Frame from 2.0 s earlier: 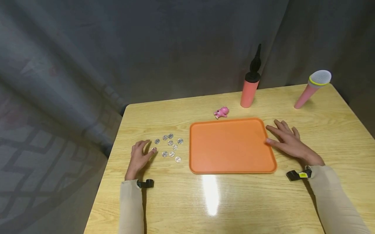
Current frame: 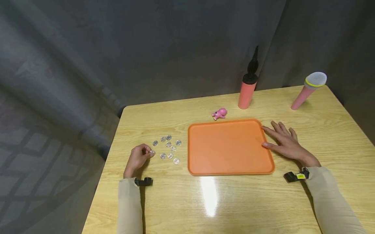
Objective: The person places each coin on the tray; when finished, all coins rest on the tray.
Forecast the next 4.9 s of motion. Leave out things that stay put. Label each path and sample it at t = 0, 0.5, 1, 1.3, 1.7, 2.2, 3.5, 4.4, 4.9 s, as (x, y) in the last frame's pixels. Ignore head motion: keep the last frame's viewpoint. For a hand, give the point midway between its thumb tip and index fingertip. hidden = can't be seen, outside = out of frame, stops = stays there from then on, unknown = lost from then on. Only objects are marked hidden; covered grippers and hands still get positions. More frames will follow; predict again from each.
silver coin: (152, 153) (152, 152) (152, 150) (154, 145) (161, 141) (173, 136) (204, 133) (223, 132) (233, 133)
left hand: (152, 154) (151, 152) (150, 149) (152, 145) (158, 141) (172, 136) (205, 131) (224, 131) (234, 132)

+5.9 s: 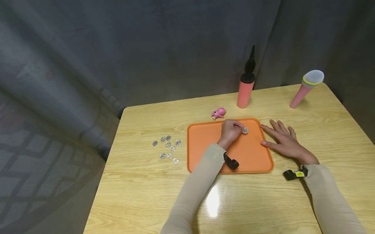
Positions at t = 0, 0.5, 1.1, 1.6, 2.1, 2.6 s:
left hand: (247, 128) (251, 127) (254, 129) (253, 127) (245, 126) (236, 127)

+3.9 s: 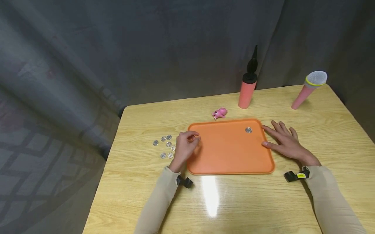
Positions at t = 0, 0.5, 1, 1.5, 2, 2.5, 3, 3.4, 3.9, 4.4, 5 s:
left hand: (201, 137) (188, 138) (169, 138) (154, 138) (155, 143) (156, 143) (156, 143) (156, 144) (155, 143) (153, 142) (156, 141)

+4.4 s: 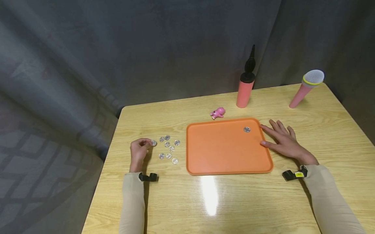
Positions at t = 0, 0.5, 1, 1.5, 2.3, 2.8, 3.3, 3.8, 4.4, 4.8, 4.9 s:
silver coin: (154, 143) (157, 141) (164, 137) (172, 134) (190, 132) (203, 129) (219, 128) (228, 129) (236, 130) stops
left hand: (152, 143) (155, 141) (162, 137) (172, 133) (190, 131) (203, 128) (219, 127) (229, 128) (238, 128) (241, 128) (241, 128)

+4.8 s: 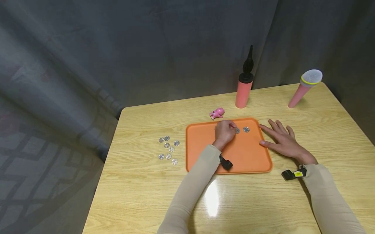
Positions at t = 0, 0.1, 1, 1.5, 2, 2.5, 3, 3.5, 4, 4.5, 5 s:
left hand: (240, 128) (241, 128) (239, 129) (235, 125) (219, 123) (201, 125) (181, 129) (166, 133) (155, 136) (152, 138) (156, 141)

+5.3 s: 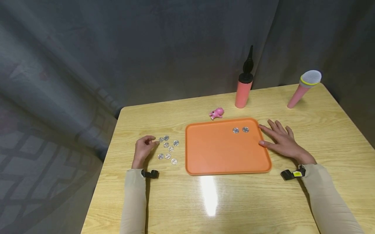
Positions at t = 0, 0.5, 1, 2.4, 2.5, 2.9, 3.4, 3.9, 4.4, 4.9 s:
silver coin: (161, 139) (161, 139) (160, 140) (157, 140) (157, 140) (155, 139) (155, 138) (160, 136) (166, 134) (178, 131)
left hand: (157, 142) (161, 141) (162, 140) (157, 140) (156, 140) (153, 139) (154, 137) (159, 135) (166, 133) (178, 130)

